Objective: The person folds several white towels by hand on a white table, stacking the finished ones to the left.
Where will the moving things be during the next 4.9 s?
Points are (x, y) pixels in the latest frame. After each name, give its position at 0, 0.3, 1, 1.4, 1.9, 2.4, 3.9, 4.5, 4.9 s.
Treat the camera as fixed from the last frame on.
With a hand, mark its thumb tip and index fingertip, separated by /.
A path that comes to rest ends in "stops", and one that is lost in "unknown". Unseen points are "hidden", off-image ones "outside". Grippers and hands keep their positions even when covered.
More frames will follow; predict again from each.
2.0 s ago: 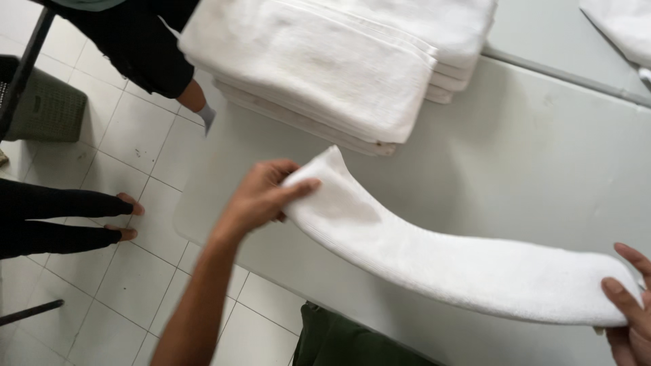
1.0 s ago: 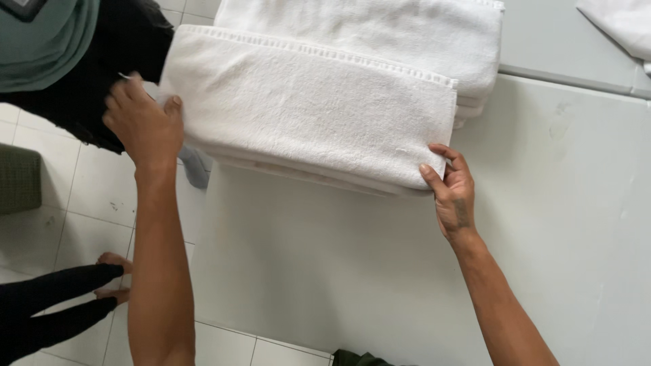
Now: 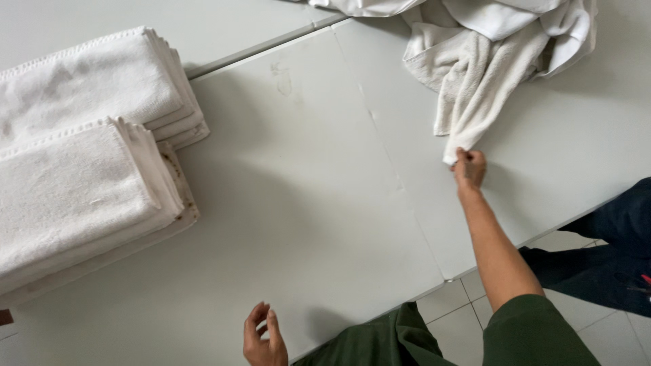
off-white terry towel: (490, 81) (527, 84) (546, 134) (412, 209) (414, 210) (382, 226) (329, 178) (348, 210) (350, 224)
left hand: (268, 318)/(262, 309) (335, 259)/(330, 249) (388, 267)/(387, 288) (269, 335)/(281, 336) (417, 256)/(374, 215) (348, 259)/(343, 239) (303, 307)/(286, 306) (314, 343)/(309, 345) (315, 352)/(305, 352)
right hand: (457, 150)/(462, 158) (466, 171)/(473, 183) (479, 205)/(457, 205) (446, 164)/(450, 160) (402, 235)/(404, 195) (446, 196)/(442, 192) (440, 219)/(440, 218) (452, 275)/(453, 266) (473, 281)/(479, 268)

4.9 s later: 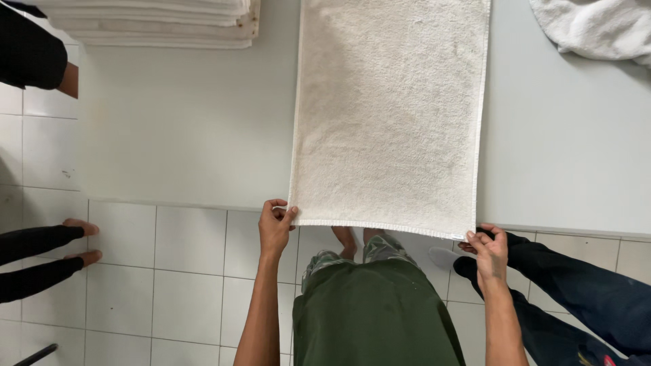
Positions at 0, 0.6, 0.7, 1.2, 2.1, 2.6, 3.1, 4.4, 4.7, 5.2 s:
off-white terry towel: (392, 86) (382, 125) (382, 125) (391, 92) (391, 53) (393, 55) (387, 85) outside (382, 76) (382, 81)
left hand: (297, 215)/(287, 213) (278, 265)/(286, 261) (275, 258)/(284, 250) (299, 106)/(292, 92) outside (306, 66)/(296, 78) (299, 127)/(288, 135) outside (290, 90)/(279, 84) (302, 69)/(289, 67)
right hand: (470, 240)/(484, 233) (477, 294)/(470, 281) (484, 296)/(481, 272) (502, 111)/(502, 104) outside (470, 103)/(484, 111) (467, 153)/(480, 155) (552, 14)/(579, 1) (472, 115)/(490, 109) (469, 81)/(489, 72)

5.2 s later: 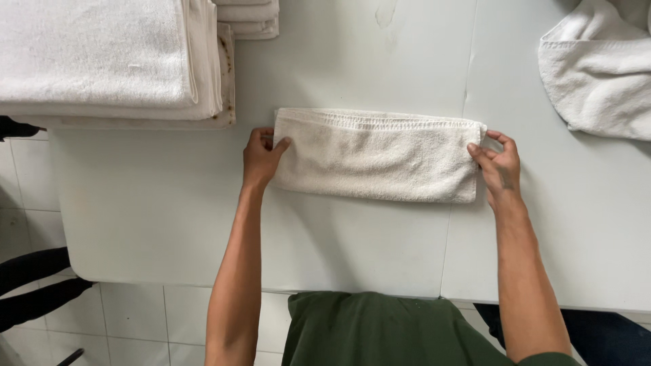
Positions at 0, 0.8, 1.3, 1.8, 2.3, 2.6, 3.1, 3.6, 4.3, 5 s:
off-white terry towel: (376, 156) (380, 156) (378, 154) (378, 154) (379, 157) (378, 153) (358, 207) outside (40, 38) (75, 31)
left hand: (289, 146)/(275, 139) (284, 121)/(280, 123) (381, 169)/(377, 140) (360, 156)/(346, 127) (295, 165)/(273, 157) (292, 170)/(273, 175) (212, 216)/(203, 207) outside outside (299, 239)/(299, 232)
right hand: (471, 154)/(493, 140) (476, 148)/(496, 137) (380, 166)/(386, 138) (408, 154)/(419, 126) (467, 172)/(496, 160) (456, 187)/(469, 190) (488, 119)/(481, 120) unknown

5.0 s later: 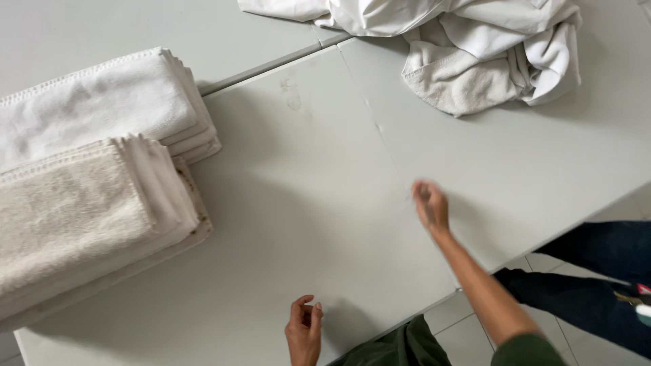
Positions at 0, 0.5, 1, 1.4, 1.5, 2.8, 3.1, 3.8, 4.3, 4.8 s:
wrinkled cream towel: (460, 79) (481, 75) (475, 143) (429, 193) (429, 194) (353, 200) (322, 164) (332, 177) (338, 178) (340, 185)
left hand: (317, 311)/(313, 305) (351, 293)/(346, 290) (409, 193)/(377, 189) (396, 298)/(383, 293) (394, 307)/(384, 302) (261, 170)/(260, 168) (267, 179)/(245, 172) (425, 263)/(413, 251) (350, 293)/(347, 301) (354, 354)/(347, 345)
right hand: (417, 193)/(417, 186) (451, 126)/(453, 117) (424, 242)/(423, 234) (444, 200)/(443, 195) (439, 179)/(443, 174) (390, 113)/(396, 110) (367, 123)/(366, 102) (435, 237)/(428, 224) (464, 247)/(462, 238) (472, 254)/(470, 249)

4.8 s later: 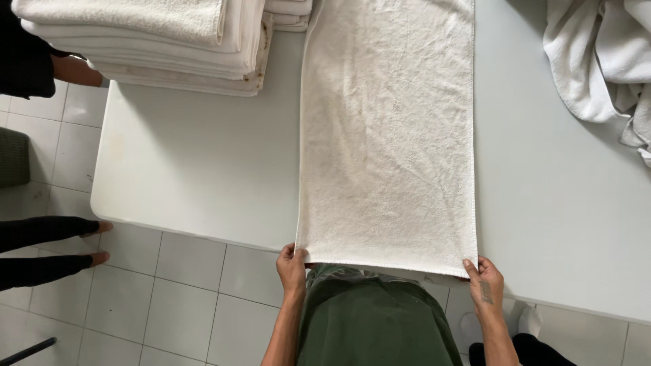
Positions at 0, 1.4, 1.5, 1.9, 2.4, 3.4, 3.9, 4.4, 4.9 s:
wrinkled cream towel: (389, 127) (383, 152) (383, 152) (383, 152) (383, 152) (383, 152) (375, 164) (373, 188) (368, 179)
left hand: (304, 258)/(304, 250) (313, 249)/(303, 232) (348, 226)/(337, 203) (357, 114)/(343, 92) (337, 55)/(323, 36) (283, 267)/(270, 260) (287, 280)/(280, 277) (270, 314)/(260, 308) (255, 301)/(265, 289)
right hand: (466, 266)/(468, 263) (428, 257)/(441, 240) (407, 222)/(418, 201) (415, 109)/(422, 86) (433, 60)/(449, 34) (440, 305)/(460, 297) (431, 303)/(431, 298) (465, 346)/(467, 344) (498, 336)/(500, 323)

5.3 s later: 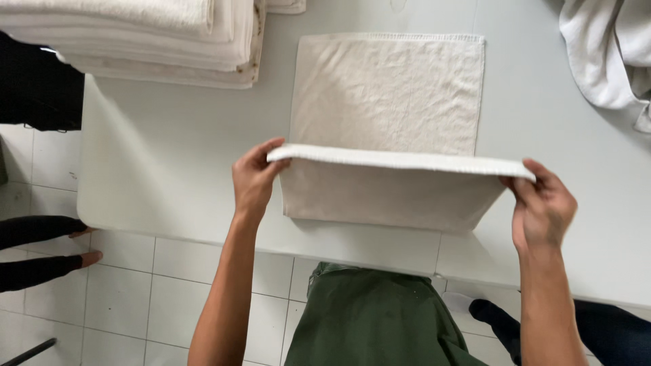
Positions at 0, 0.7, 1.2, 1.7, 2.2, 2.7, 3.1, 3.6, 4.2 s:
wrinkled cream towel: (387, 153) (388, 119) (390, 111) (390, 108) (397, 77) (396, 74) (395, 91) (391, 129) (391, 115)
left hand: (288, 166)/(285, 148) (307, 45)/(297, 57) (311, 34)/(305, 35) (313, 35)/(304, 27) (315, 4)/outside (307, 132)/(298, 142) (299, 153)/(290, 159) (306, 152)/(297, 154) (308, 62)/(301, 73)
right hand: (517, 182)/(526, 170) (486, 50)/(488, 51) (485, 44)/(490, 45) (474, 46)/(493, 46) (495, 30)/(513, 16) (472, 162)/(478, 170) (479, 182)/(487, 190) (468, 170)/(481, 173) (496, 75)/(497, 86)

